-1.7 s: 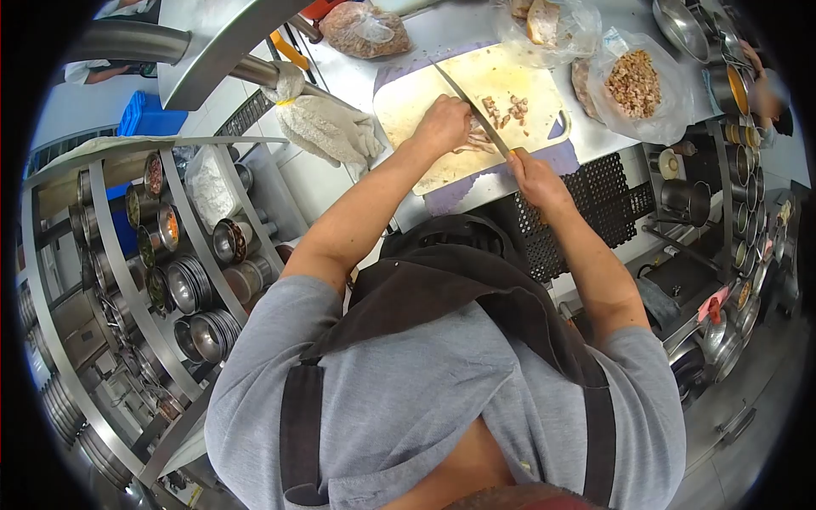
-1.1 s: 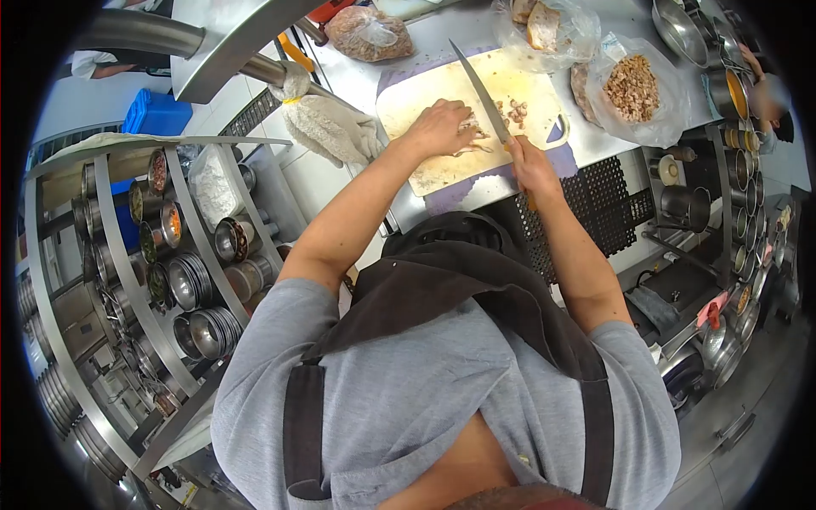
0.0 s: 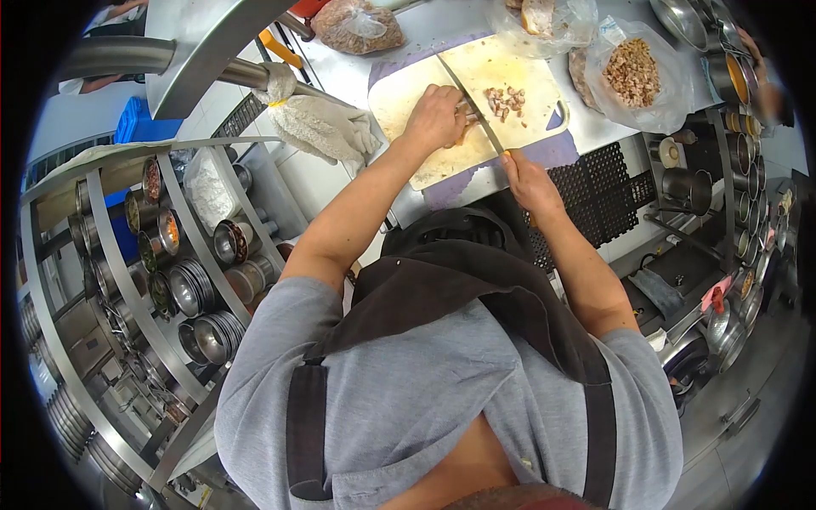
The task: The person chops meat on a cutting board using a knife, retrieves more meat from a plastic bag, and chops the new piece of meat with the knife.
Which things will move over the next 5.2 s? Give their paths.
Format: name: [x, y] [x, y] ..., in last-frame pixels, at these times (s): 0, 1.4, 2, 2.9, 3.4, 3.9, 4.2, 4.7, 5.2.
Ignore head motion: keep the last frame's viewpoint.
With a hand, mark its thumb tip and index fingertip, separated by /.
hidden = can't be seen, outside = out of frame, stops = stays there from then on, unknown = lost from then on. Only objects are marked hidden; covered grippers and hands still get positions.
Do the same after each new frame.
long knife with yellow handle: [479, 116] [481, 83] [510, 93] [507, 84] [493, 87] [491, 91] [505, 93] [494, 92] [496, 104]
left hand: [463, 109]/[461, 96] [476, 106]/[476, 100] [482, 96]/[485, 93] [480, 92]/[482, 88] [456, 91]/[457, 85] [464, 92]/[463, 86] [486, 92]/[482, 89] [452, 97]/[449, 91] [476, 123]/[471, 110]
right hand: [505, 153]/[508, 154] [498, 107]/[500, 115] [529, 127]/[529, 130] [529, 125]/[530, 127] [511, 116]/[516, 117] [509, 117]/[514, 122] [527, 131]/[528, 134] [516, 117]/[519, 118] [524, 145]/[526, 146]

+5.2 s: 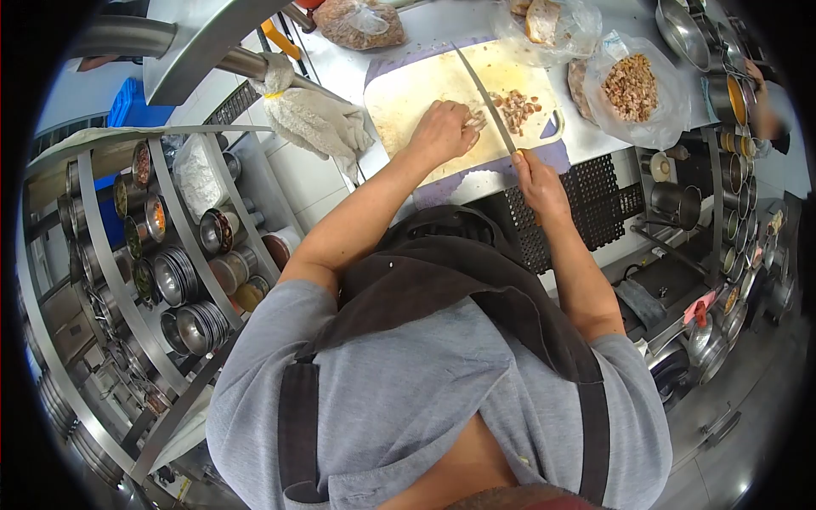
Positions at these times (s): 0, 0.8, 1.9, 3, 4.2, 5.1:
long knife with yellow handle: [492, 110] [472, 95] [477, 116] [470, 102] [483, 117] [470, 95]
bunch of sliced meat strips: [472, 126] [468, 134] [467, 135] [464, 140] [468, 143] [460, 141]
left hand: [471, 126]/[467, 114] [467, 110]/[467, 109] [462, 114]/[462, 113] [460, 123]/[460, 116] [474, 116]/[469, 116] [462, 106]/[464, 104]
right hand: [518, 152]/[519, 153] [491, 125]/[494, 130] [505, 147]/[508, 149] [491, 129]/[492, 134] [504, 149]/[509, 152] [488, 120]/[492, 125]

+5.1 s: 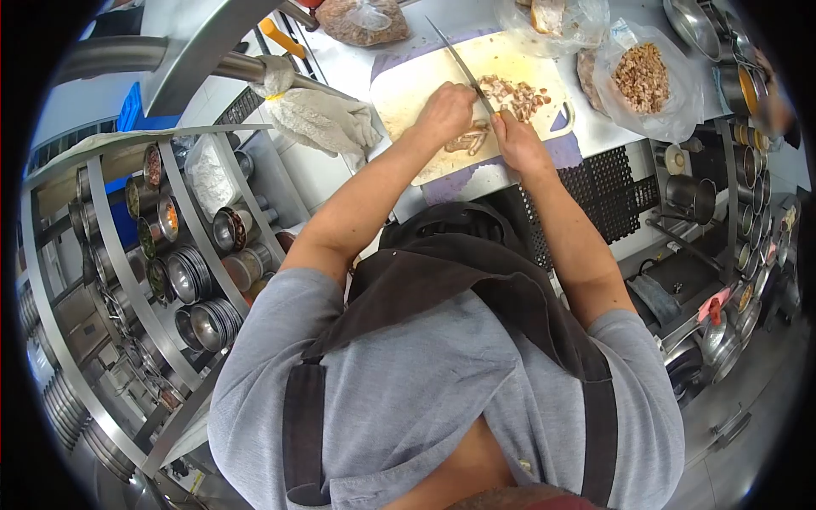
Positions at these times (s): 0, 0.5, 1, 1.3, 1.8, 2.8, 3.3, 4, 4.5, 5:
long knife with yellow handle: [477, 88] [488, 99] [486, 97] [480, 81] [494, 97] [486, 105] [470, 106] [490, 112] [496, 102] [488, 106]
left hand: [469, 100]/[472, 97] [480, 98]/[478, 98] [467, 105]/[469, 94] [460, 103]/[460, 98] [468, 106]/[477, 98] [468, 135]/[466, 120] [468, 137]/[465, 123] [472, 132]/[467, 117] stops
right hand: [495, 113]/[500, 118] [507, 127]/[512, 132] [505, 124]/[510, 131] [499, 118]/[503, 121] [516, 130]/[519, 131] [507, 138]/[509, 138] [494, 140]/[499, 144] [514, 149]/[518, 149] [521, 147]/[523, 144] [511, 142]/[514, 144]

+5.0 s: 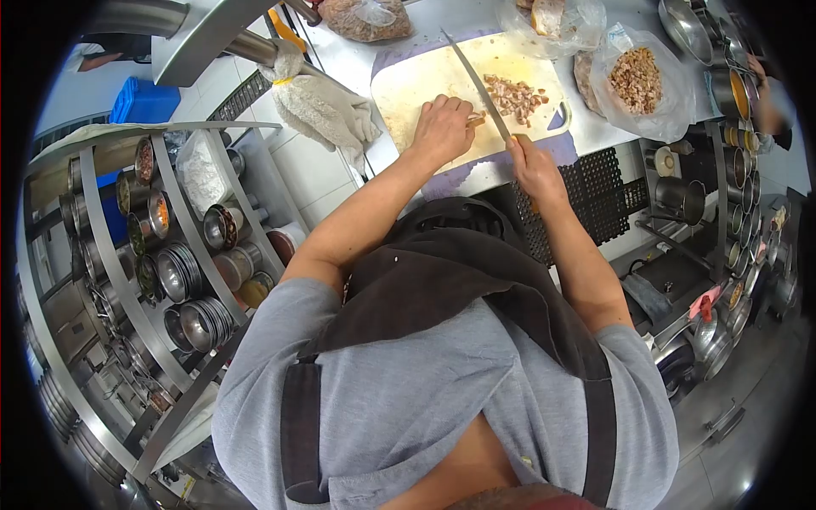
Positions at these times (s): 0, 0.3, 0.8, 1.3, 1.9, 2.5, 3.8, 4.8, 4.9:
long knife with yellow handle: [488, 103] [484, 123] [471, 102] [471, 94] [470, 112] [471, 115] [472, 114] [481, 114] [485, 115]
bunch of sliced meat strips: [474, 119] [472, 120] [465, 111] [464, 109] [460, 112] [458, 117] [453, 125] [470, 121] [469, 120]
left hand: [468, 123]/[468, 112] [469, 121]/[469, 114] [466, 108]/[465, 104] [464, 109]/[464, 102] [459, 108]/[458, 105] [456, 115]/[451, 109] [446, 132]/[447, 116] [469, 126]/[464, 112] [471, 125]/[464, 111]
right hand: [511, 138]/[513, 141] [511, 160]/[513, 161] [491, 134]/[496, 140] [490, 120]/[493, 130] [489, 139]/[492, 143] [498, 150]/[499, 163] [496, 149]/[499, 153] [508, 158]/[511, 157] [511, 159]/[514, 158]

